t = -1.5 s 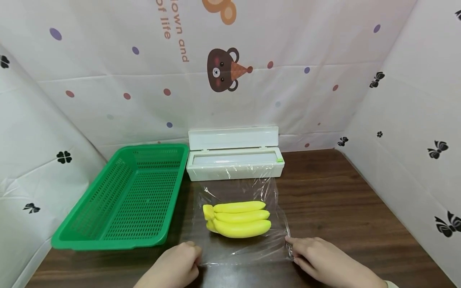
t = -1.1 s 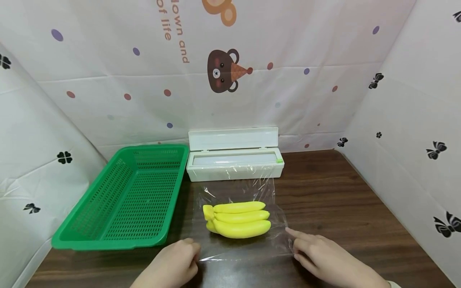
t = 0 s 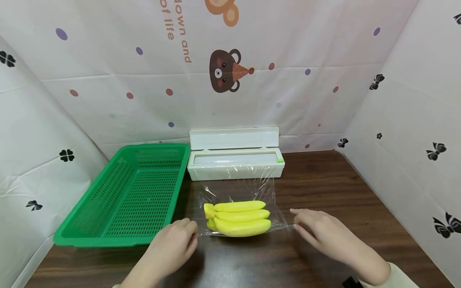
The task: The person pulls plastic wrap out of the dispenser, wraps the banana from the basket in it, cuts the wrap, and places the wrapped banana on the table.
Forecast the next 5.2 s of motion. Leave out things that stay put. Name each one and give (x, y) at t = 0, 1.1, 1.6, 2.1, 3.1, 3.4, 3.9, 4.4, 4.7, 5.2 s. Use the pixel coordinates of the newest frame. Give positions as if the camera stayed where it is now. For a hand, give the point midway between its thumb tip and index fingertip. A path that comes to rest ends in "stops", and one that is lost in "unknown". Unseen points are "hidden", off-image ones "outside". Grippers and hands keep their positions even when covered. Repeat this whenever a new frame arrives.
left hand: (193, 240) (192, 223) (191, 224) (200, 221) (205, 223) (205, 222) (202, 219) (204, 221) (204, 220) (201, 212)
right hand: (299, 230) (287, 215) (284, 221) (277, 221) (273, 218) (273, 220) (277, 216) stops

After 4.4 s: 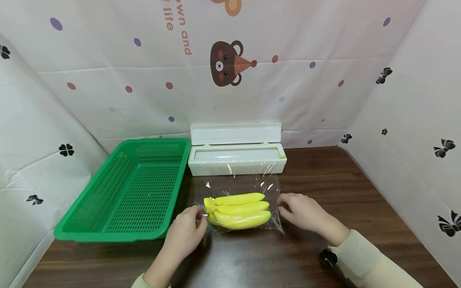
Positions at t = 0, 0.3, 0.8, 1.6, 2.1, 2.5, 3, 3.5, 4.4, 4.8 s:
left hand: (205, 217) (205, 217) (202, 209) (199, 195) (201, 187) (203, 183) (204, 174) (204, 164) (204, 154) (205, 154)
right hand: (282, 209) (280, 209) (278, 210) (279, 209) (280, 208) (281, 206) (283, 201) (285, 194) (285, 183) (287, 176)

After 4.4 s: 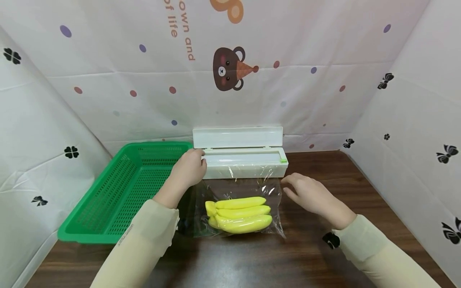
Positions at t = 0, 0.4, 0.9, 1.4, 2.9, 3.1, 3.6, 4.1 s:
left hand: (206, 157) (207, 157) (206, 159) (206, 163) (206, 172) stops
right hand: (286, 187) (288, 180) (288, 177) (286, 173) (288, 169) (288, 168) (288, 167) (287, 164)

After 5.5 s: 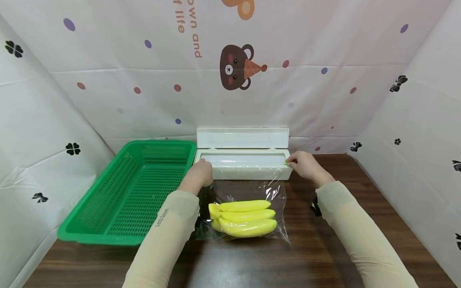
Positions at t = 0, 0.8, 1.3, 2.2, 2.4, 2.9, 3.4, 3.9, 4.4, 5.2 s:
small green slide cutter: (287, 163) (284, 163) (284, 163) (282, 163) (281, 163) (279, 163) (277, 163) (275, 163) stops
right hand: (290, 164) (288, 164) (287, 164) (285, 164) (285, 164) (282, 164) (280, 164) (278, 164) stops

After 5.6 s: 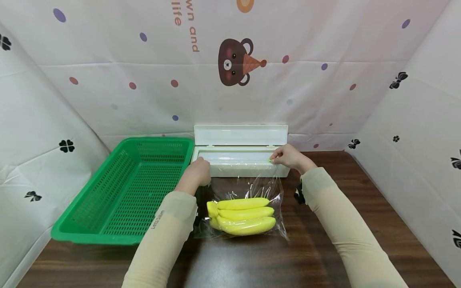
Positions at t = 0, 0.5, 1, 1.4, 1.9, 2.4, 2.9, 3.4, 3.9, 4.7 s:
small green slide cutter: (271, 160) (268, 160) (267, 160) (264, 160) (261, 160) (258, 160) (255, 160) (253, 160) (252, 160) (249, 160)
right hand: (274, 161) (271, 161) (270, 161) (267, 161) (263, 162) (261, 162) (257, 161) (256, 162) (254, 161) (251, 162)

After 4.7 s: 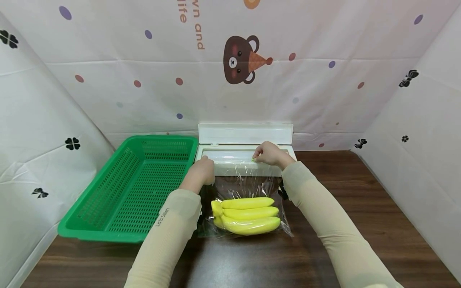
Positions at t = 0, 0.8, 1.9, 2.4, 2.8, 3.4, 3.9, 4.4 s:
small green slide cutter: (254, 159) (250, 160) (248, 159) (246, 159) (245, 159) (245, 159) (243, 159) (237, 159)
right hand: (256, 161) (253, 161) (249, 161) (248, 161) (247, 161) (246, 161) (244, 161) (239, 161)

